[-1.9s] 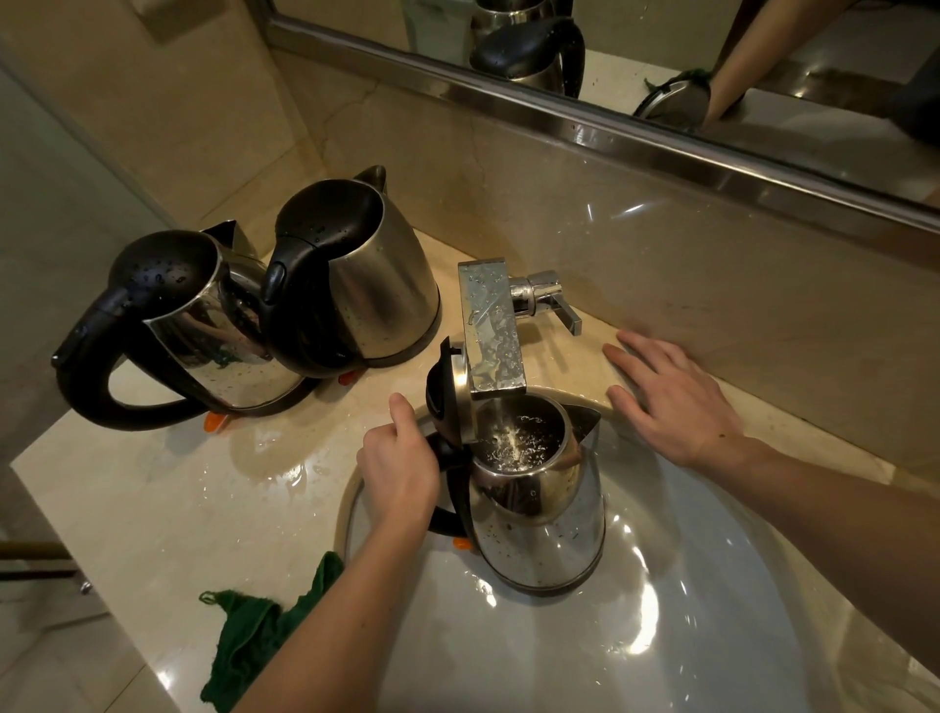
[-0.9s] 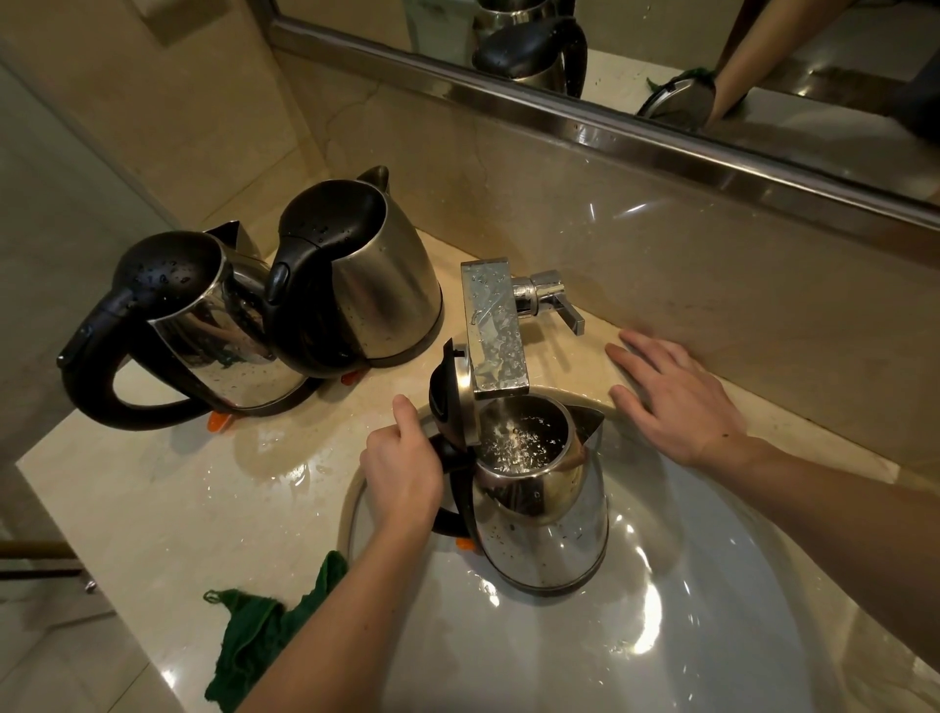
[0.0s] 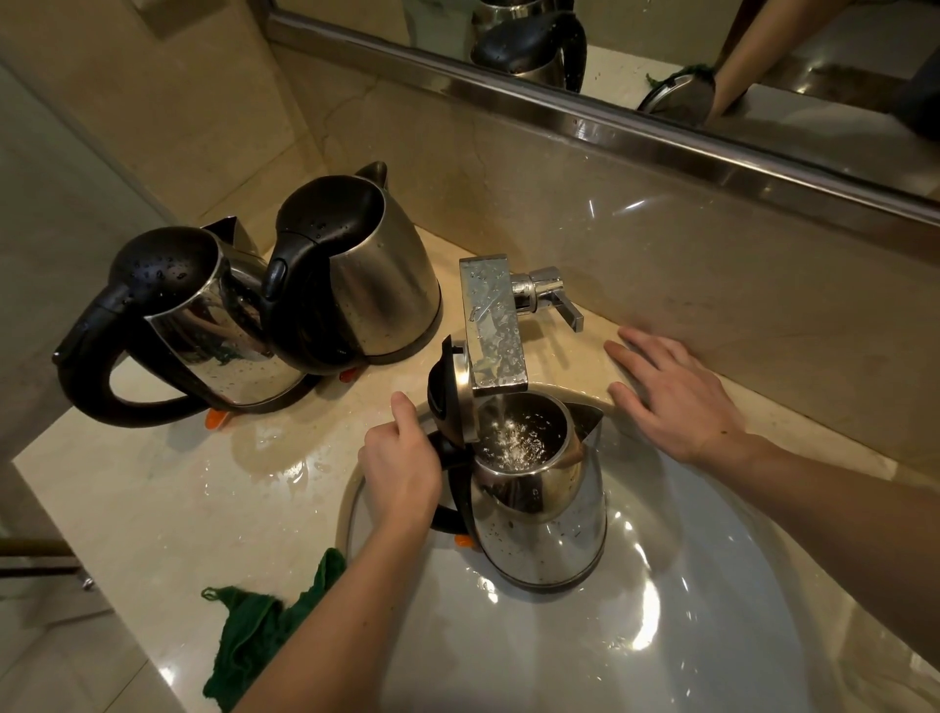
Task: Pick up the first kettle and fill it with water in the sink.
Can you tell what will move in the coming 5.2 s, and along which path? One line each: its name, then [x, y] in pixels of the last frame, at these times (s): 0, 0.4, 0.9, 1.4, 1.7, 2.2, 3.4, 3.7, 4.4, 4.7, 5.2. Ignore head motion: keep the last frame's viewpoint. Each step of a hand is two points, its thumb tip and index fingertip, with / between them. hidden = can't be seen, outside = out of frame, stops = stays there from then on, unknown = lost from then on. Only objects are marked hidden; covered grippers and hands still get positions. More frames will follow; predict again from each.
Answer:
right hand: [612, 378]/[609, 338] [612, 380]/[610, 339] [612, 378]/[609, 338] [612, 379]/[609, 338] [614, 378]/[610, 339] [612, 377]/[609, 338] [612, 354]/[608, 338] [607, 332]/[580, 321] [609, 327]/[578, 316] [604, 332]/[580, 314] [581, 351]/[568, 323]

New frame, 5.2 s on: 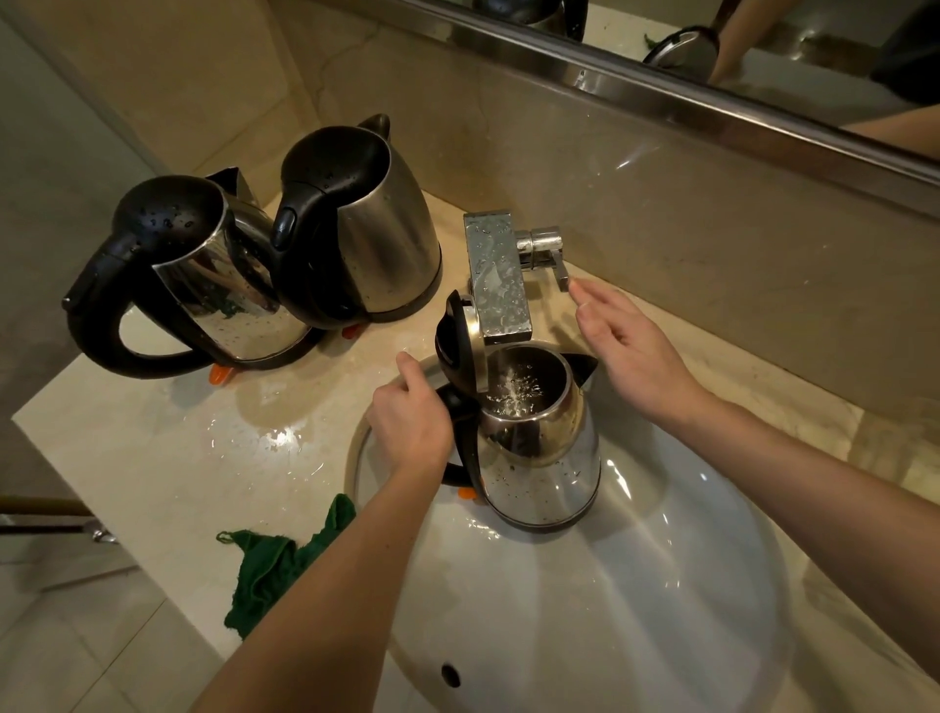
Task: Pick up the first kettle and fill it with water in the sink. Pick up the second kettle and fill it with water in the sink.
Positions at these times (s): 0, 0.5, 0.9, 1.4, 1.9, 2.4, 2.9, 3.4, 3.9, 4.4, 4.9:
shiny steel kettle with black handle: [529, 435] [529, 434] [517, 454] [510, 507] [426, 586] outside outside outside [34, 361] [25, 356] [7, 363]
left hand: [400, 353]/[426, 405] [408, 361]/[439, 402] [403, 390]/[434, 426] [348, 454]/[380, 514] outside/[102, 692] unknown
right hand: [582, 301]/[568, 278] [606, 346]/[599, 336] [590, 356]/[575, 350] [611, 359]/[636, 304] [469, 418]/[623, 363] outside outside outside outside outside [4, 239]/[128, 170]

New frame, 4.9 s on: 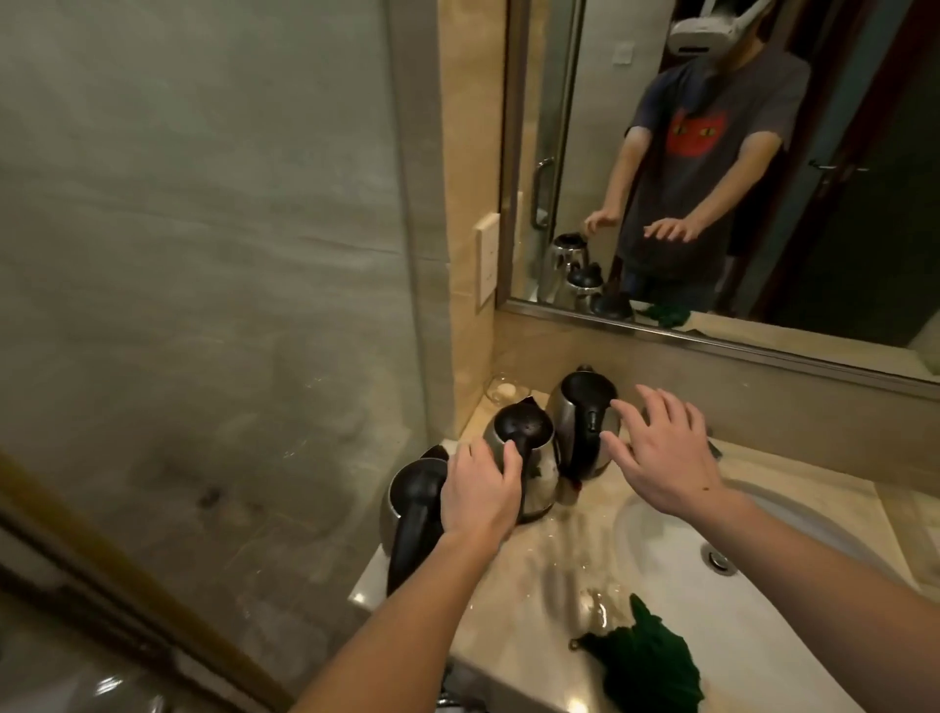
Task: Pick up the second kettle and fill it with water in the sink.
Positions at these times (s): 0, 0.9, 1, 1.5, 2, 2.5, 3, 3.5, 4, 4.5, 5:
shiny steel kettle with black handle: [524, 456] [532, 452] [538, 462] [568, 505] [674, 545] [777, 552] [761, 557] [730, 537] [710, 521] stops
chrome faucet lever: [712, 448] [712, 448] [712, 448] [712, 448] [712, 448] [712, 448] [712, 448] [712, 448] [697, 423] stops
left hand: [508, 439]/[496, 459] [507, 434]/[529, 467] [507, 432]/[529, 467] [533, 462]/[549, 507] [605, 460]/[625, 516] [722, 465]/[750, 527] [668, 499]/[701, 543] [640, 495]/[675, 532] [628, 480]/[663, 516] [628, 478]/[657, 512] [625, 486]/[651, 517]
right hand: [606, 429]/[616, 401] [610, 419]/[606, 404] [616, 421]/[612, 404] [684, 447]/[673, 449] [794, 440]/[748, 454] [866, 446]/[821, 460] [800, 458]/[779, 466] [741, 431]/[707, 446] [721, 423]/[693, 432] [725, 421]/[699, 427] [724, 436]/[700, 445]

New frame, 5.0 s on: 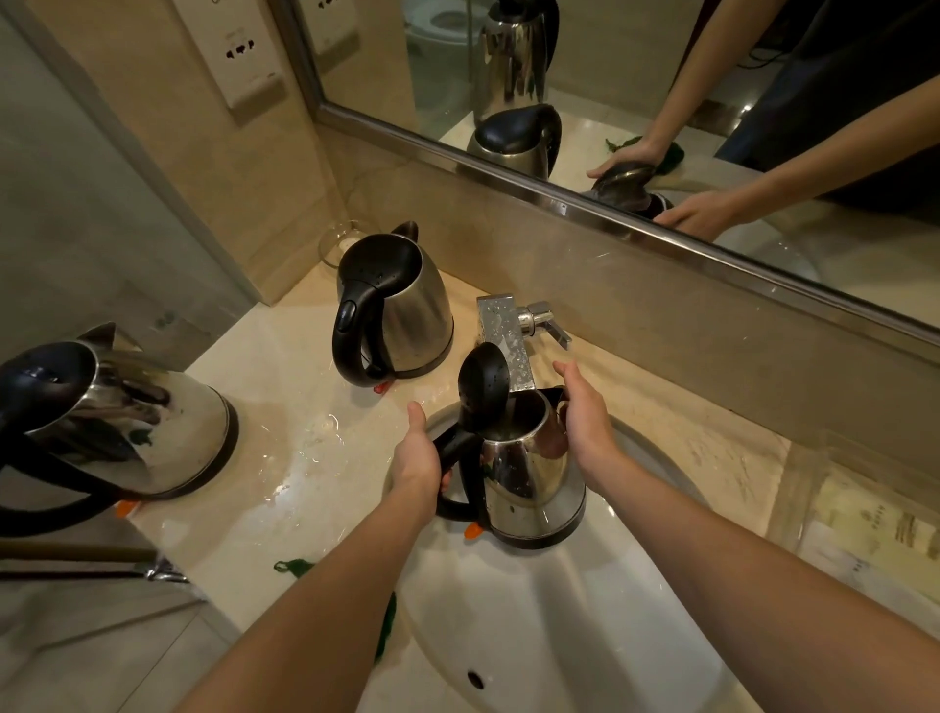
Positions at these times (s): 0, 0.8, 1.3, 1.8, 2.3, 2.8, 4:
right hand: [571, 357]/[552, 360] [565, 376]/[549, 370] [557, 381]/[541, 375] [576, 374]/[564, 374] [587, 383]/[596, 364] [591, 399]/[598, 366] [585, 392]/[592, 357]

